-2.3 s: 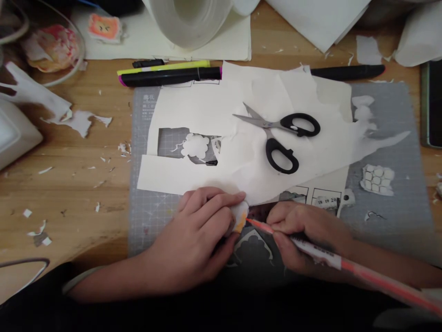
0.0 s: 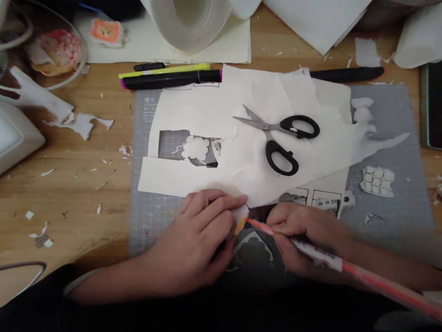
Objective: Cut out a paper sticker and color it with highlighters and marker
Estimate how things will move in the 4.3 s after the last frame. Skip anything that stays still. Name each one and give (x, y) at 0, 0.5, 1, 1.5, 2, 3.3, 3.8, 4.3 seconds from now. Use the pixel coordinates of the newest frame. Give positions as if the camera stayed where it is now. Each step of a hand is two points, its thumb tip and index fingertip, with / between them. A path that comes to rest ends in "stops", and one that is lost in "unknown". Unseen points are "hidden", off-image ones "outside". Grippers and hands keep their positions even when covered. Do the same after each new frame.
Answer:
left hand: (229, 231)/(229, 236) (233, 240)/(228, 239) (232, 228)/(225, 232) stops
right hand: (269, 236)/(278, 249) (268, 236)/(270, 251) (267, 236)/(268, 245) (268, 234)/(267, 242) (268, 237)/(269, 243) (269, 237)/(271, 249) (269, 235)/(271, 248) (270, 235)/(275, 253)

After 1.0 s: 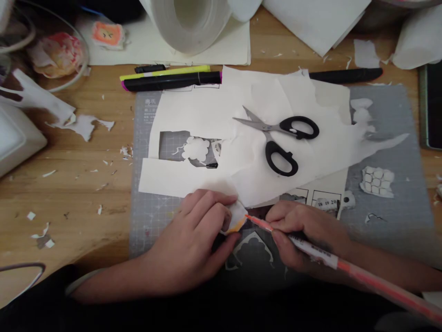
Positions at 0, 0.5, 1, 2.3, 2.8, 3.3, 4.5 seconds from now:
right hand: (267, 236)/(267, 245) (267, 235)/(266, 242) (268, 237)/(268, 243) (269, 237)/(270, 249) (269, 235)/(270, 248) (270, 235)/(274, 253) (270, 234)/(269, 244)

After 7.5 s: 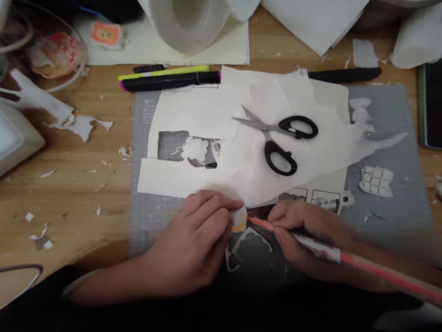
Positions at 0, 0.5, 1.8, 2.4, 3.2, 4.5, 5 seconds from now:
orange highlighter pen: (334, 255) (333, 260) (361, 253) (359, 280) (346, 239) (328, 251) (325, 262)
small white paper cutout with orange edge: (238, 219) (238, 219) (232, 241) (231, 238) (231, 225) (235, 215) (236, 217)
left hand: (226, 226)/(227, 238) (224, 228)/(229, 237) (231, 252)/(223, 245) (231, 250)/(232, 229) (230, 238)/(221, 239) (227, 226)/(222, 232) (225, 227)/(224, 230)
right hand: (273, 231)/(272, 248) (272, 231)/(271, 247) (281, 221)/(288, 254) (277, 228)/(281, 266) (276, 218)/(282, 229) (267, 227)/(274, 235) (268, 232)/(270, 240)

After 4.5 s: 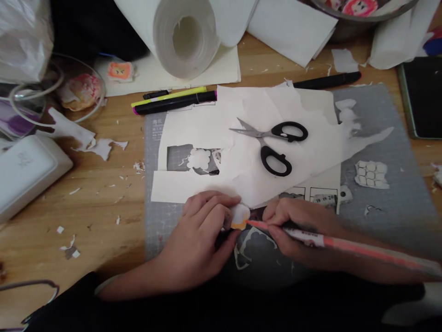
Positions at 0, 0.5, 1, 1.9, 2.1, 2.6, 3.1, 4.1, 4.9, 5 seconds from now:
orange highlighter pen: (323, 241) (321, 250) (324, 247) (328, 242) (329, 239) (329, 238) (324, 241) (324, 238) (326, 235) (325, 239)

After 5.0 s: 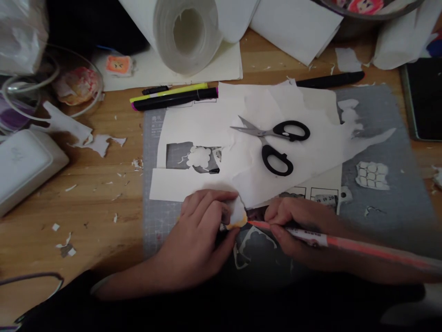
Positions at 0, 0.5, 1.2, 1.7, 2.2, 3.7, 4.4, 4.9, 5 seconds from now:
left hand: (231, 224)/(228, 226) (231, 224)/(229, 224) (224, 228)/(230, 234) stops
right hand: (268, 224)/(277, 232) (272, 220)/(280, 228) (269, 219)/(274, 225) (267, 223)/(274, 229) (267, 229)/(270, 233) (270, 219)/(272, 224) (269, 224)/(270, 229) stops

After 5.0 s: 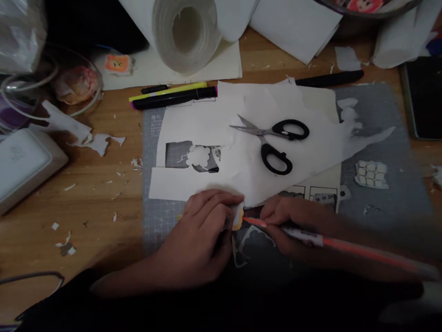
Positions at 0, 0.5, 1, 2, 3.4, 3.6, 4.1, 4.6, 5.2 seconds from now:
orange highlighter pen: (322, 241) (320, 242) (321, 240) (325, 239) (331, 240) (329, 235) (328, 238) (329, 241) (326, 242)
left hand: (223, 228)/(232, 229) (223, 229)/(231, 230) (234, 225)/(225, 221) (231, 226)/(228, 225) (231, 227)/(228, 225) (231, 227)/(227, 227) (232, 228)/(226, 227) (233, 226)/(228, 226) (227, 228)/(230, 234)

